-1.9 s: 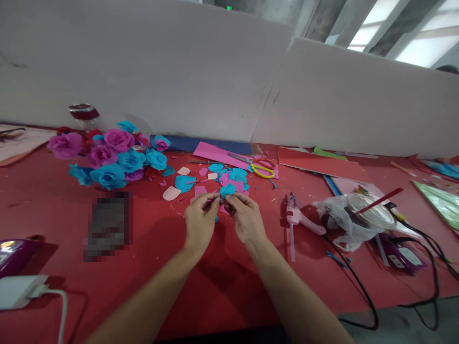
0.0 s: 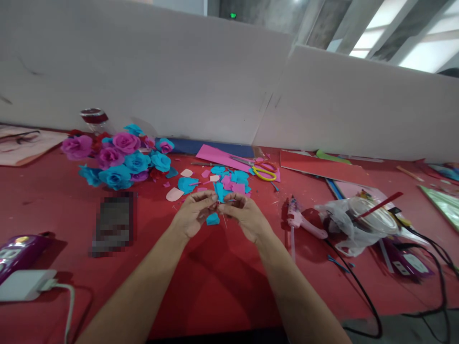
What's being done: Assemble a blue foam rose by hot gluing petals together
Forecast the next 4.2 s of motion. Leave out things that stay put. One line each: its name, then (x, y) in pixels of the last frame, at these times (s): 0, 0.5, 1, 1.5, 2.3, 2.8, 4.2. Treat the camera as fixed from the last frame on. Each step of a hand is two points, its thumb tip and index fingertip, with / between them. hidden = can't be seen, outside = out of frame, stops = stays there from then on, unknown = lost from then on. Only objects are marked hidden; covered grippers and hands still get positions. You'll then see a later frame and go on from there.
right hand: (221, 207)/(226, 201) (219, 205)/(220, 206) (218, 206)/(218, 207) (217, 206)/(217, 208) (218, 207)/(219, 207) (218, 207)/(218, 211) (224, 202)/(225, 195)

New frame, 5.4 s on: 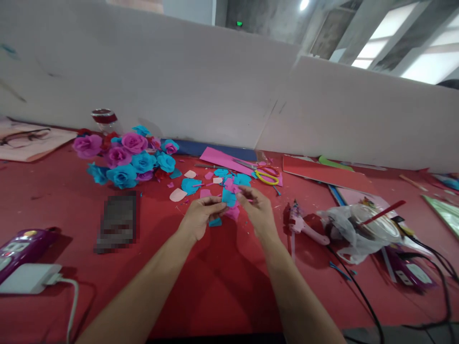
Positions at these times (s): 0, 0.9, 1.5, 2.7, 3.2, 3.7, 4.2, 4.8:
right hand: (238, 196)/(236, 191) (231, 200)/(229, 200) (225, 206)/(222, 203) (219, 210)/(216, 210) (219, 210)/(218, 213) (232, 198)/(229, 198) (233, 198)/(232, 198) (233, 198)/(234, 200)

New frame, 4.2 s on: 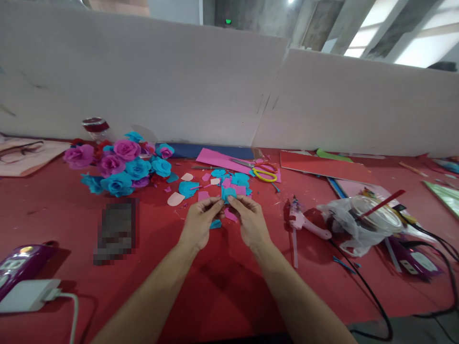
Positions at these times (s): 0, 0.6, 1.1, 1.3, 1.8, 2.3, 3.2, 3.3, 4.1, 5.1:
right hand: (229, 199)/(228, 199) (229, 199)/(231, 202) (228, 202)/(228, 202) (227, 202)/(228, 201) (227, 203)/(225, 205) (222, 206)/(222, 207) (228, 202)/(227, 202) (227, 203)/(226, 201) (230, 202)/(226, 202) (232, 200)/(229, 200)

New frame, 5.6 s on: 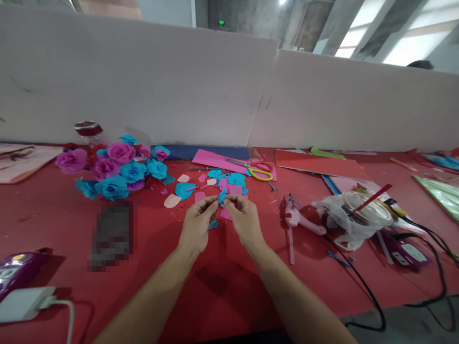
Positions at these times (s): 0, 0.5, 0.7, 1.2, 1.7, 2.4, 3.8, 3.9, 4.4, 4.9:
blue foam petal bud on a thin stick: (222, 196) (223, 202) (227, 207) (240, 231) (242, 234) (241, 233) (216, 197) (216, 196) stops
pink hot glue gun: (297, 217) (297, 217) (296, 220) (296, 229) (276, 252) (269, 249) (285, 213) stops
left hand: (221, 204)/(220, 198) (224, 207)/(220, 204) (228, 213)/(227, 211) (236, 234)/(238, 233) (234, 237)/(239, 239) (232, 234)/(238, 238) (217, 202)/(215, 201) (218, 202)/(216, 201) (220, 203)/(218, 205) (218, 202)/(215, 205)
right hand: (226, 202)/(223, 201) (241, 209)/(235, 205) (298, 225)/(289, 213) (299, 239)/(296, 223) (274, 261)/(268, 263) (264, 256)/(260, 251) (218, 211)/(211, 215) (218, 210)/(214, 218) (215, 213)/(213, 220) (215, 212)/(215, 213)

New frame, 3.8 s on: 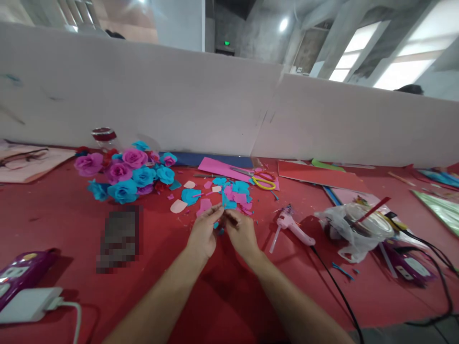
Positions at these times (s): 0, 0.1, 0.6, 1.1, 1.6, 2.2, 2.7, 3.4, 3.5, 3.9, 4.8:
blue foam petal bud on a thin stick: (224, 204) (224, 202) (225, 200) (222, 201) (220, 203) (222, 203) (224, 201) (228, 206) (230, 204) stops
left hand: (225, 208)/(222, 207) (227, 208)/(224, 207) (230, 209)/(227, 211) (227, 207)/(224, 211) (227, 209)/(220, 211) (226, 207)/(225, 212) (223, 207)/(223, 211) (229, 209)/(228, 214) (231, 211)/(230, 210) (235, 213)/(238, 209) (236, 214)/(237, 210)
right hand: (225, 217)/(219, 220) (226, 216)/(222, 223) (224, 218)/(221, 225) (224, 218)/(223, 218) (223, 219)/(223, 222) (224, 217)/(224, 219) (225, 219)/(226, 221) (229, 215)/(229, 218) (233, 210)/(231, 210) (238, 208)/(236, 208) (238, 208)/(240, 204)

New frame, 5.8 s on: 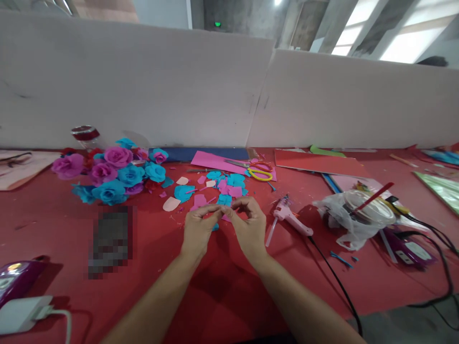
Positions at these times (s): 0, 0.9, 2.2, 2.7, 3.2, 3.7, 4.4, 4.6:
blue foam petal bud on a thin stick: (224, 203) (214, 201) (210, 204) (212, 203) (211, 205) (217, 198) (249, 186) (245, 189)
left hand: (223, 209)/(224, 206) (219, 206)/(219, 200) (216, 209)/(213, 206) (218, 209)/(216, 206) (219, 212)/(215, 209) (224, 213)/(220, 200) (186, 196)/(183, 187) (195, 200)/(197, 200)
right hand: (226, 207)/(232, 207) (217, 215)/(212, 216) (216, 216)/(209, 219) (216, 215)/(210, 219) (216, 215)/(212, 220) (220, 212)/(217, 214) (247, 196)/(245, 195) (242, 197)/(242, 196)

